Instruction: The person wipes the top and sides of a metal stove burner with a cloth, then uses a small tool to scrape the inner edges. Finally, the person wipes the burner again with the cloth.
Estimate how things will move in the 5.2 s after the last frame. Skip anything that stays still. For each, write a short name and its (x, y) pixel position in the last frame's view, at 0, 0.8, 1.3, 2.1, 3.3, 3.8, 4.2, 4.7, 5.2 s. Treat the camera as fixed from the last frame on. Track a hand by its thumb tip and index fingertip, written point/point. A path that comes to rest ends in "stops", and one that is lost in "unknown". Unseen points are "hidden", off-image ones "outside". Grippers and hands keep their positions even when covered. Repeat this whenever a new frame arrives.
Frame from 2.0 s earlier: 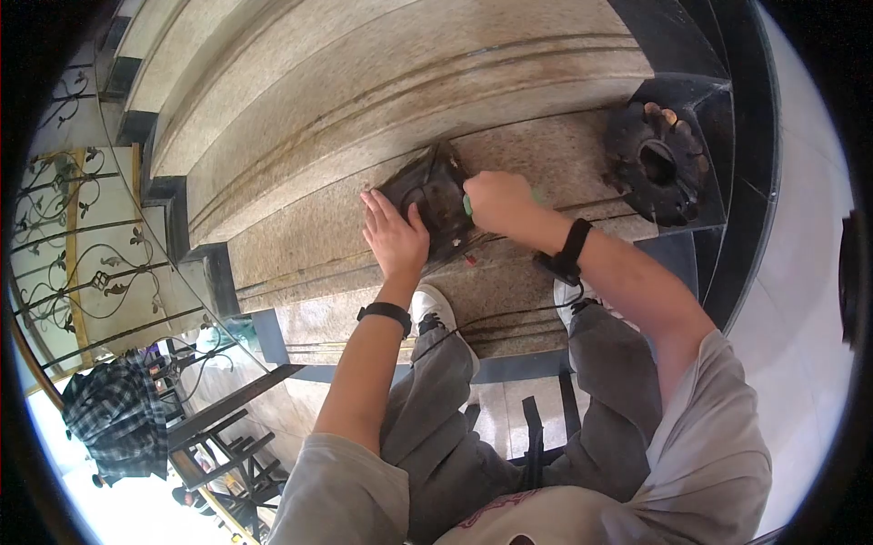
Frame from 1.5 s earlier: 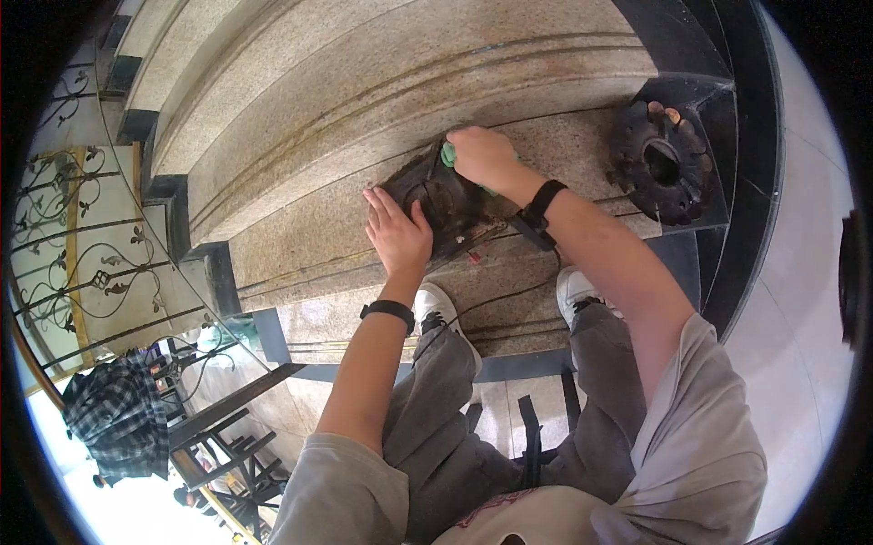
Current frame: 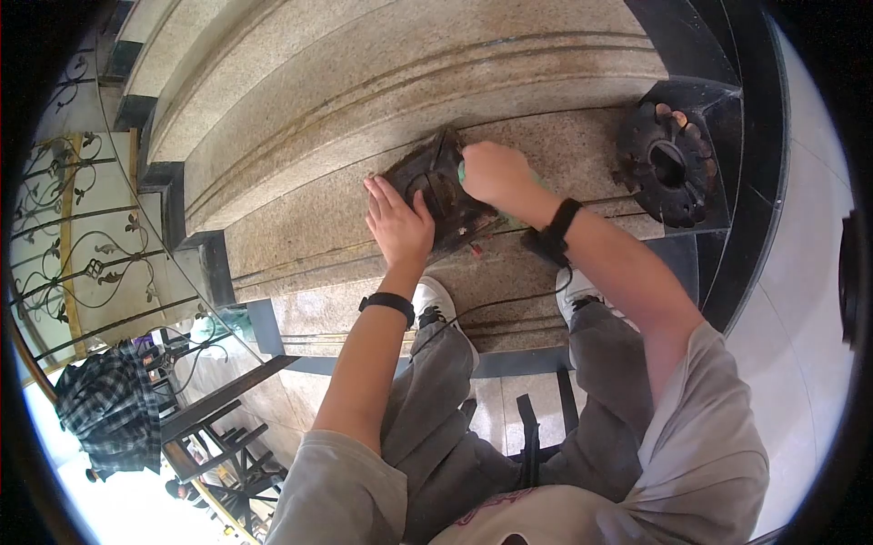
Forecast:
green cloth: (464, 173) (505, 213) (516, 242) (518, 236) (523, 215) (520, 233) (514, 263) (514, 248) (511, 230)
square dark metal stove burner plate: (436, 195) (446, 197) (461, 211) (472, 229) stops
left hand: (417, 193)/(376, 178) (425, 195)/(384, 174) (442, 208)/(408, 175) (453, 221)/(427, 185) stops
right hand: (472, 172)/(475, 170) (506, 207)/(502, 192) (523, 247)/(517, 225) (528, 241)/(531, 231) (534, 229)/(530, 209) (532, 243)/(531, 224) (528, 264)/(522, 252) (529, 253)/(520, 237) (525, 238)/(518, 225)

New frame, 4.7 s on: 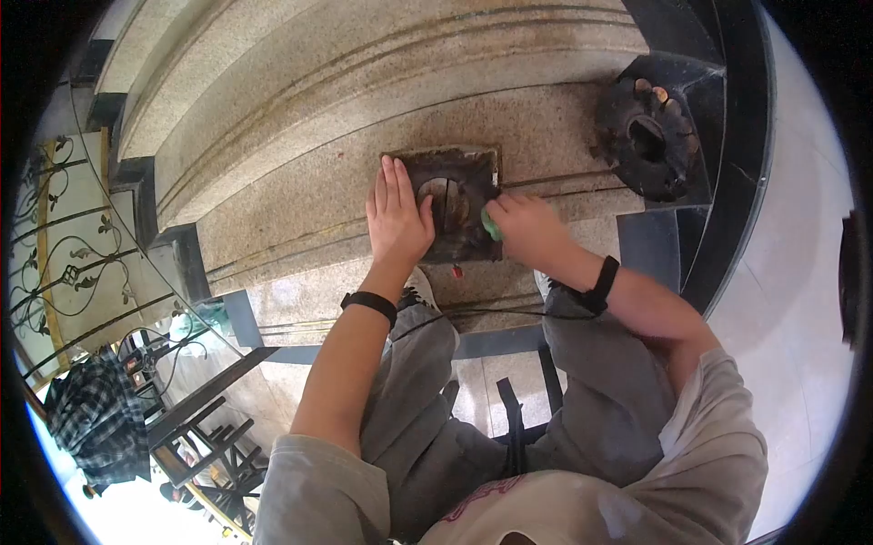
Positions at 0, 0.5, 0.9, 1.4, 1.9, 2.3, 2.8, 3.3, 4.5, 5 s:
green cloth: (490, 223) (486, 206) (483, 209) (491, 213) (492, 215) (498, 234) (504, 228) (500, 230) (494, 184) (497, 172)
right hand: (506, 229)/(496, 213) (501, 214)/(493, 200) (500, 220)/(493, 207) (508, 218)/(500, 204) (508, 219)/(503, 208) (514, 234)/(509, 223) (520, 232)/(513, 218) (517, 231)/(511, 220) (513, 196)/(508, 183) (513, 182)/(510, 169)

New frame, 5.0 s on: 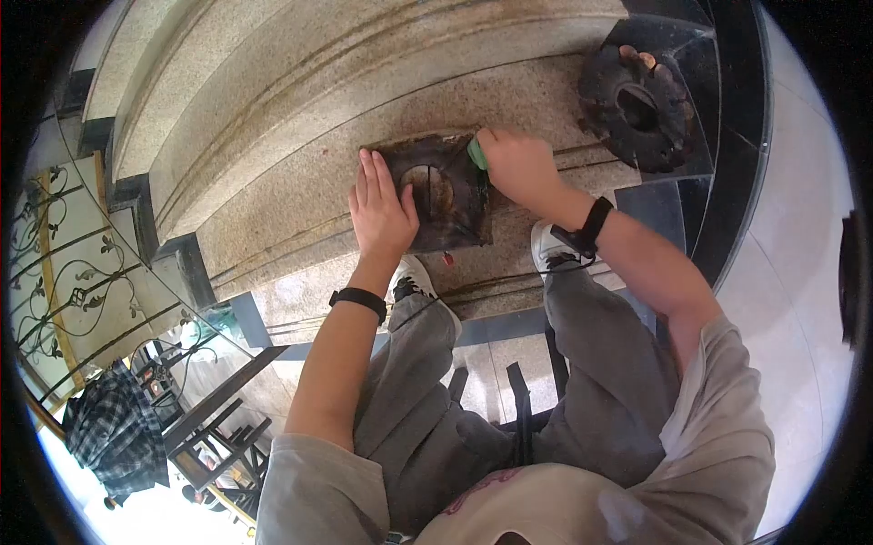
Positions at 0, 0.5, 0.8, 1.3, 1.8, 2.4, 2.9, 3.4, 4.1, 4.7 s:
green cloth: (477, 154) (479, 166) (487, 207) (486, 191) (486, 191) (497, 186) (498, 190) (487, 186) (481, 186) (472, 180)
right hand: (495, 163)/(491, 150) (499, 174)/(493, 159) (502, 211)/(497, 196) (497, 200)/(495, 181) (497, 199)/(496, 181) (495, 174)/(500, 163) (497, 188)/(499, 172) (497, 197)/(491, 174) (492, 195)/(492, 176) (485, 188)/(479, 169)

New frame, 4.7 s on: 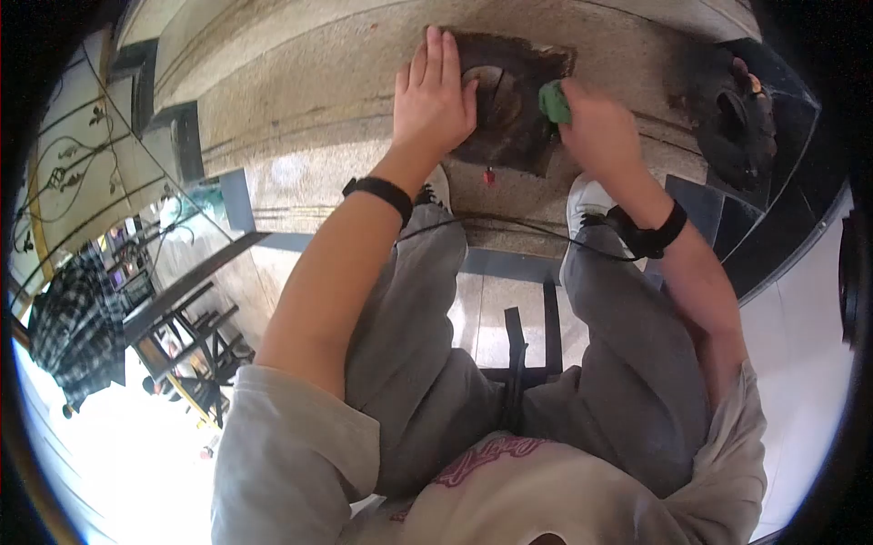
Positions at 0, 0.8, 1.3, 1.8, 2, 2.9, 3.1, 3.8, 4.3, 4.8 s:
green cloth: (554, 102) (541, 108) (554, 103) (547, 86) (559, 89) (532, 53) (532, 49) (525, 68) (549, 59) (536, 101)
right hand: (566, 118)/(567, 94) (557, 122)/(552, 99) (565, 117)/(570, 100) (555, 100)/(567, 83) (565, 101)/(575, 80) (552, 46)/(539, 42) (553, 49)/(536, 36) (546, 61)/(527, 49) (549, 52)/(561, 42) (518, 72)/(554, 79)

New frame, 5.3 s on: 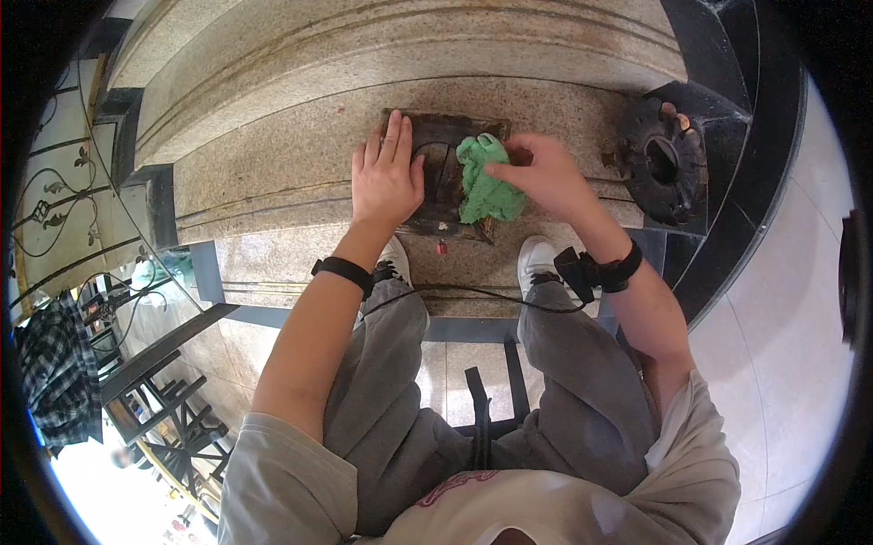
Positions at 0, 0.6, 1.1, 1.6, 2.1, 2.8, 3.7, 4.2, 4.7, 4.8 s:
right hand: (487, 171)/(499, 157) (473, 176)/(482, 157) (503, 158)/(497, 136) (544, 510)/(541, 496) outside outside outside outside outside (511, 496)/(467, 490)

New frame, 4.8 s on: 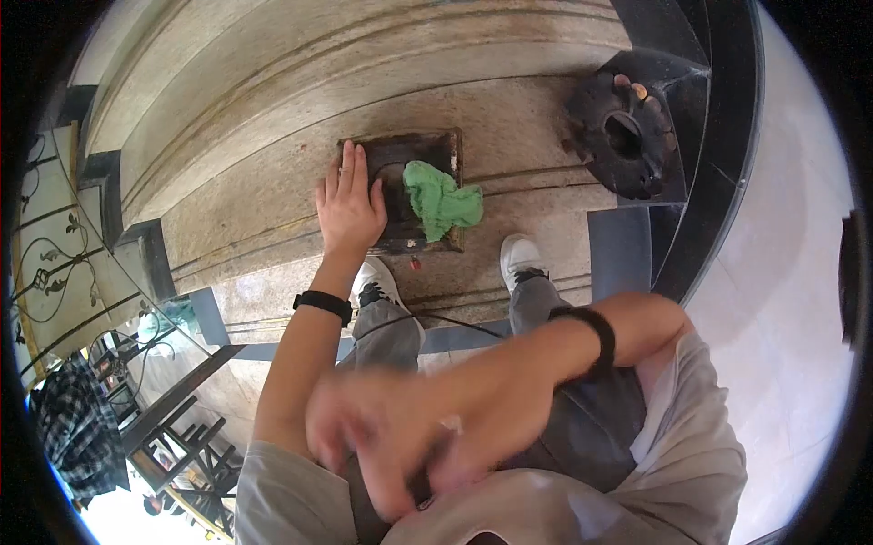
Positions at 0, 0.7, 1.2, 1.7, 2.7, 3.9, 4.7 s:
green cloth: (441, 200) (427, 192) (498, 165) (496, 162) (491, 156) (442, 171) (428, 152)
square dark metal stove burner plate: (401, 192) (402, 193) (401, 189) (405, 186) (413, 179) (389, 179) (385, 175)
left hand: (374, 181)/(359, 146) (372, 181)/(355, 147) (378, 184)/(357, 153) (363, 189)/(340, 164) (377, 163)/(348, 134) (367, 173)/(340, 139) (366, 169)/(337, 137)
right hand: (448, 498)/(421, 492) (426, 202)/(442, 172) (490, 156)/(504, 136) (474, 145)/(486, 118) (476, 158)/(483, 138) (453, 180)/(448, 165) (443, 161)/(437, 157)

